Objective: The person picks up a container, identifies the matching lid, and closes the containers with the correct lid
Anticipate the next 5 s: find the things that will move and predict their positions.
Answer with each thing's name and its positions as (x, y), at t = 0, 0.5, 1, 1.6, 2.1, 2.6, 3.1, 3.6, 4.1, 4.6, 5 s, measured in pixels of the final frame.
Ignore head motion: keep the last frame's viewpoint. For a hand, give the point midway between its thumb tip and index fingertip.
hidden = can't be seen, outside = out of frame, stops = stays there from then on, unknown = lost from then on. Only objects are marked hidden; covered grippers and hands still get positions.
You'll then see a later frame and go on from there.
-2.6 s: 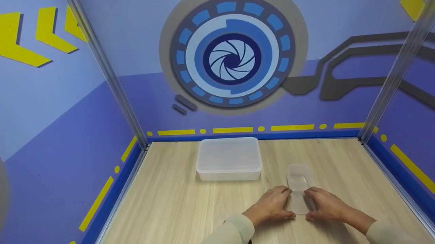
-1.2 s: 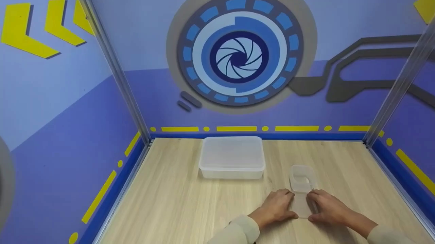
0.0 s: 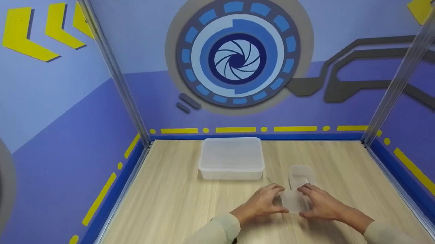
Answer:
small translucent plastic lid: (294, 201) (289, 198) (285, 194) (280, 188) (278, 183) (277, 182) (276, 178) stops
left hand: (289, 201) (283, 197) (278, 194) (273, 188) (271, 183) (269, 182) (269, 178) (267, 180) (267, 182) (267, 182) (270, 175)
right hand: (299, 204) (295, 199) (292, 196) (288, 189) (287, 186) (287, 184) (287, 180) (288, 179) (290, 181) (290, 180) (291, 176)

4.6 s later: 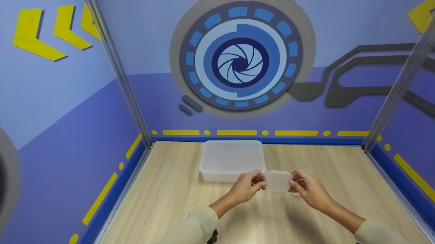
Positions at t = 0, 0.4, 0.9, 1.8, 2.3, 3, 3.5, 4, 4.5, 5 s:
small translucent plastic lid: (278, 181) (279, 179) (282, 179) (283, 179) (286, 177) (293, 174) (296, 172) (299, 169) (301, 169) (302, 173)
left hand: (268, 185) (271, 178) (275, 176) (276, 180) (281, 180) (288, 177) (291, 173) (293, 171) (294, 172) (296, 175)
right hand: (291, 183) (292, 179) (294, 176) (289, 183) (292, 180) (299, 177) (303, 174) (306, 172) (309, 173) (311, 177)

